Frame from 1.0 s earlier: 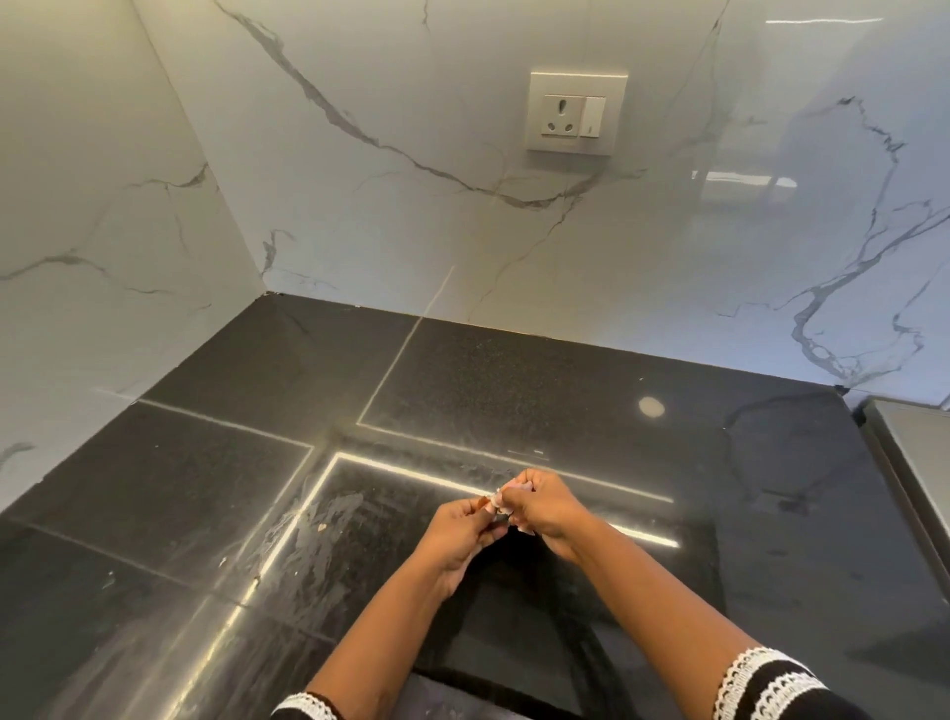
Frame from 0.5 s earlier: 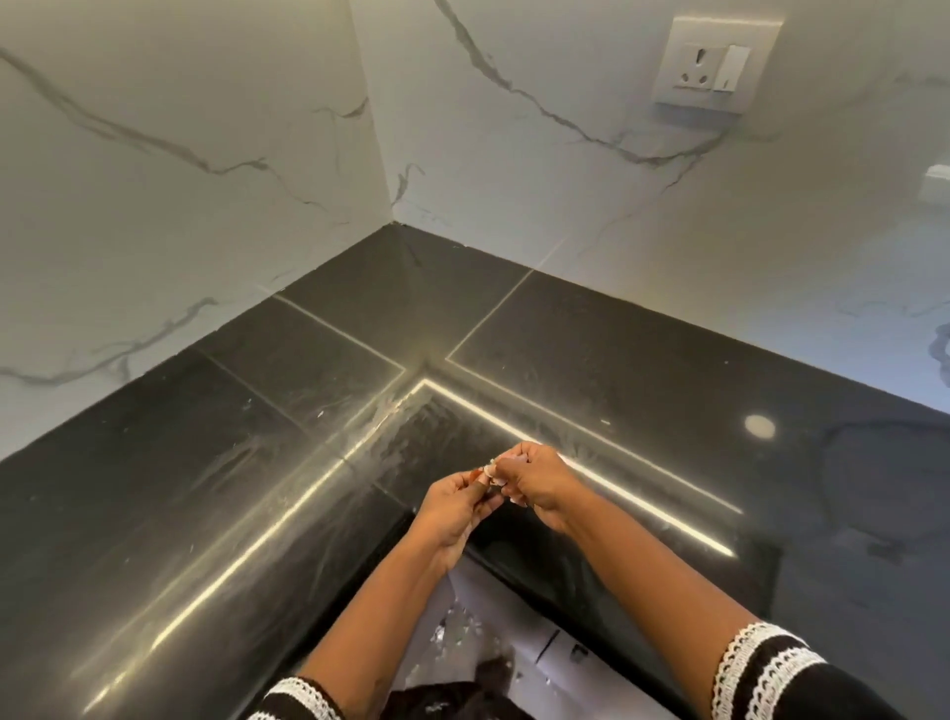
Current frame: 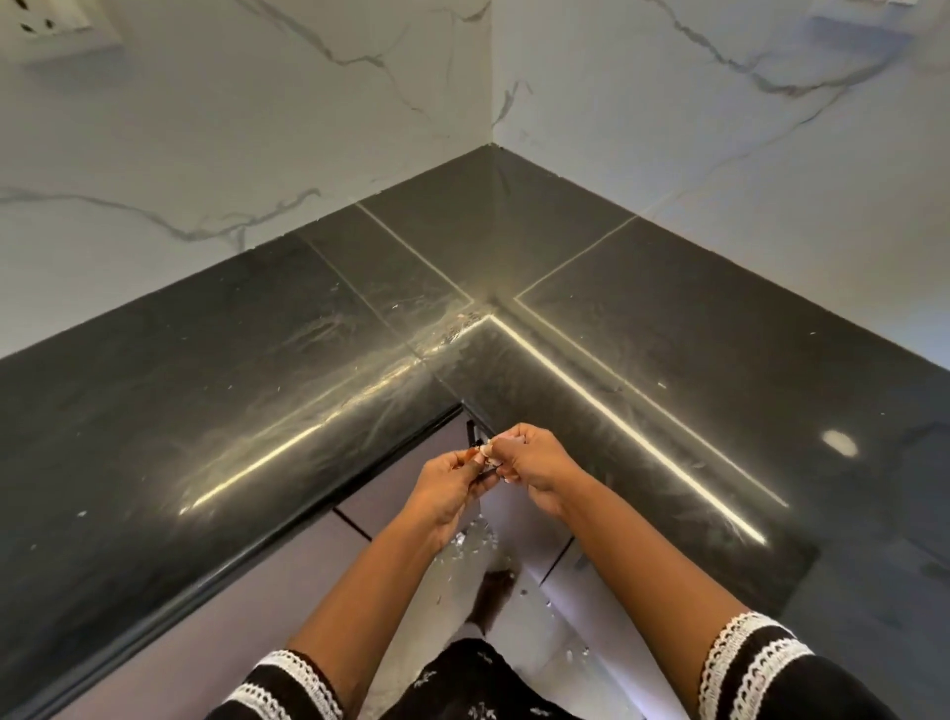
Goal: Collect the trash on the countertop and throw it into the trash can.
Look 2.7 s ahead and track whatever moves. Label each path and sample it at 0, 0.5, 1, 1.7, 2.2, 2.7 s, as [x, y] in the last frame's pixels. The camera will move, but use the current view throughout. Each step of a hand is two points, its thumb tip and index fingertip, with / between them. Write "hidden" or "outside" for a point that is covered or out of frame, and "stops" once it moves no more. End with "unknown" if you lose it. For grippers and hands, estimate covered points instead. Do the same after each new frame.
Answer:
bunch of garlic and onion peel scraps: [485, 454] [403, 528] [253, 683] outside outside outside
left hand: [484, 457]/[500, 457] [401, 528]/[413, 524] [253, 686]/[266, 677] outside outside outside
right hand: [490, 454]/[500, 449] [407, 521]/[411, 514] [262, 679]/[264, 664] outside outside outside

